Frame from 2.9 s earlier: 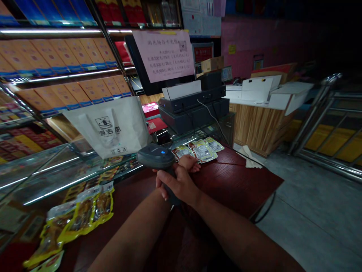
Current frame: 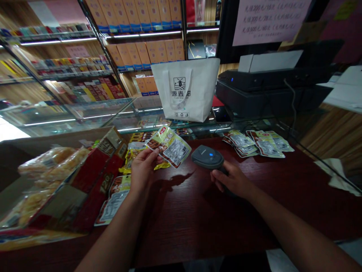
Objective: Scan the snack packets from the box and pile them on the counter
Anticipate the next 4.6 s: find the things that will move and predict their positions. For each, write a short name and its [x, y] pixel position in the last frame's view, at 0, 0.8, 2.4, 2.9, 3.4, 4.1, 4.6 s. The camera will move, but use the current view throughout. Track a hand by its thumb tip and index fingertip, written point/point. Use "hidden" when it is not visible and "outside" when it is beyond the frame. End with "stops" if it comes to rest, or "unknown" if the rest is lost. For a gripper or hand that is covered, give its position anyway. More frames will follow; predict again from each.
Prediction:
handheld barcode scanner: [210, 161] [211, 160] [229, 141] [229, 141] [234, 140] [226, 143] [219, 152]
green and silver snack packet: [170, 147] [152, 165] [158, 178] stops
green and silver snack packet: [240, 141] [240, 141] [240, 141] [240, 141] [205, 151] [203, 165] [175, 147]
left hand: [161, 150]/[157, 152] [141, 162]/[138, 160] unknown
right hand: [211, 171]/[213, 176] [210, 170]/[214, 176] [228, 154]/[225, 162] [228, 153]/[222, 157] [230, 148]/[224, 151] [216, 158]/[218, 151] [212, 164]/[214, 165]

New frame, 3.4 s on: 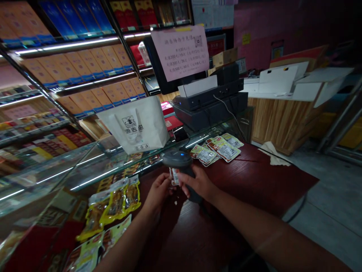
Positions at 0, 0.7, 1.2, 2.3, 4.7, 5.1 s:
handheld barcode scanner: [180, 164] [182, 166] [176, 178] [172, 188] [181, 164] [176, 175]
green and silver snack packet: [175, 176] [171, 195] [135, 189] [126, 193] [106, 262] [106, 262]
green and silver snack packet: [204, 155] [204, 155] [204, 155] [204, 155] [170, 172] [135, 179]
left hand: [177, 175]/[174, 181] [155, 205]/[157, 189] [119, 198]/[123, 199] [113, 200]/[116, 202] [167, 174]/[163, 180] [132, 190]/[126, 193]
right hand: [176, 175]/[177, 176] [176, 184]/[179, 175] [171, 193]/[177, 192] [170, 201]/[178, 202] [177, 174]/[178, 178] [173, 184]/[176, 189]

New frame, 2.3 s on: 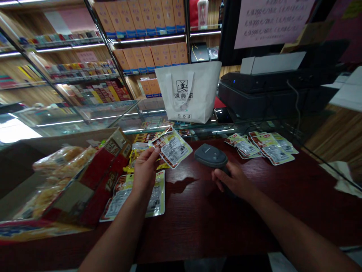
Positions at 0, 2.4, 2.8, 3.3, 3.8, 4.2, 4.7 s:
handheld barcode scanner: [214, 160] [234, 141] [221, 150] [212, 158] stops
green and silver snack packet: [172, 147] [150, 192] stops
green and silver snack packet: [244, 145] [209, 145] [176, 139] [173, 141] [175, 142] [170, 141] [125, 186]
left hand: [162, 148]/[161, 152] [210, 146]/[201, 150] [174, 147]/[167, 148] [167, 146]/[164, 148] [169, 146]/[165, 149] [162, 145]/[158, 148] [118, 180]/[116, 183]
right hand: [212, 171]/[214, 175] [231, 149]/[224, 153] [218, 157]/[215, 163] [211, 168]/[213, 173] stops

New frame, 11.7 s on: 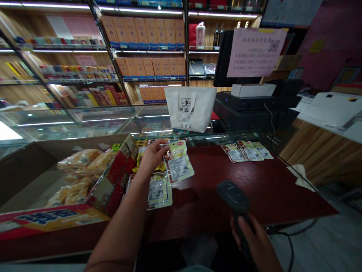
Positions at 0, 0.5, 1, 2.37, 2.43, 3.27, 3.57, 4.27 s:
handheld barcode scanner: [235, 202] [234, 198] [259, 182] [270, 179] [271, 178] [272, 181] [261, 193] [254, 201]
green and silver snack packet: [178, 160] [157, 178] [173, 176] stops
green and silver snack packet: [234, 153] [234, 153] [234, 153] [225, 167] [225, 168] [223, 171] [224, 165] [225, 161]
left hand: [172, 148]/[168, 147] [156, 164]/[153, 164] [184, 149]/[182, 150] unknown
right hand: [237, 215]/[231, 222] [236, 209]/[231, 218] [260, 190]/[252, 197] [265, 185]/[262, 188] [265, 184]/[262, 188] [271, 188]/[262, 191] [265, 203]/[254, 203] [260, 214]/[251, 217]

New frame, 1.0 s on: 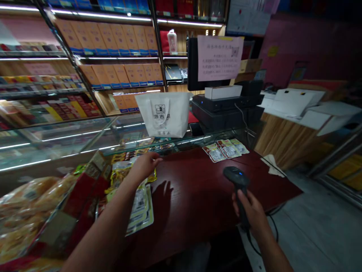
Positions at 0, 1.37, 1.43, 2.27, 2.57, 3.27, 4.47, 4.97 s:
handheld barcode scanner: [238, 182] [247, 177] [247, 176] [248, 179] [240, 194] [232, 204] [231, 204] [255, 179]
green and silver snack packet: [214, 153] [208, 171] [208, 172] [204, 179] [204, 173] [205, 170] [118, 197] [118, 206]
right hand: [238, 190]/[234, 198] [243, 184]/[242, 187] [243, 183]/[242, 187] [248, 186]/[242, 190] [243, 204]/[235, 204] [238, 218]/[232, 222] [236, 215]/[231, 224] [258, 187]/[250, 193]

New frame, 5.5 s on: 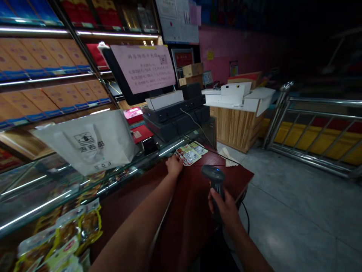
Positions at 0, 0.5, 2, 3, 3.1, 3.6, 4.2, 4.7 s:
handheld barcode scanner: [214, 179] [213, 178] hidden [201, 217] [202, 214] [206, 191] [211, 179] [212, 179]
green and silver snack packet: [187, 156] [189, 155] [129, 200] outside outside outside stops
green and silver snack packet: hidden hidden [183, 164] [183, 164] [183, 164] [183, 164] [186, 156] [180, 168]
left hand: [182, 159]/[180, 158] [182, 153]/[179, 156] [131, 191]/[127, 193] [15, 268]/outside outside [51, 253]/[54, 248] [180, 155]/[178, 155] [175, 162]/[173, 163]

